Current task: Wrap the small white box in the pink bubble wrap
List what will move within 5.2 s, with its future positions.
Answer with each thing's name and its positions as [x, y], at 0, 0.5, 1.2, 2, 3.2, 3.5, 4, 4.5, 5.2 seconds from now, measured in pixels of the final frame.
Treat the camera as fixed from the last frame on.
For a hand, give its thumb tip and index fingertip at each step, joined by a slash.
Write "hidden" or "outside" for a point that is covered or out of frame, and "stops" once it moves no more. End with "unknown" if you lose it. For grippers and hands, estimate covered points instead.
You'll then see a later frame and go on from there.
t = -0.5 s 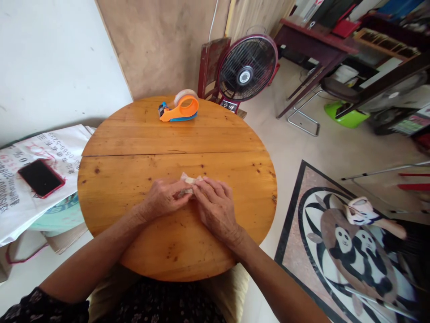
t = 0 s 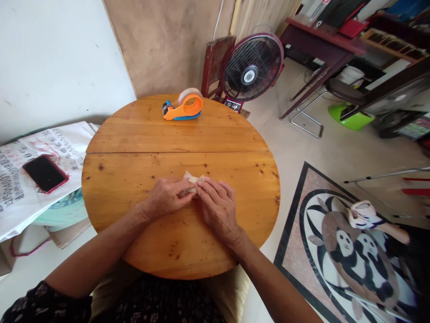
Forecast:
left hand: [192, 191]/[192, 189] [191, 190]/[193, 189] [192, 190]/[193, 187] [183, 186]/[187, 180] [184, 191]/[181, 185] [185, 195]/[182, 187] [186, 198]/[184, 190] [192, 188]/[186, 183] [192, 185]/[187, 178]
right hand: [203, 196]/[191, 187] [203, 196]/[191, 189] [201, 197]/[197, 181] [220, 231]/[217, 220] [225, 193]/[223, 186] [205, 165]/[206, 164] [197, 164]/[198, 163] [199, 168]/[201, 170] [199, 180]/[197, 188]

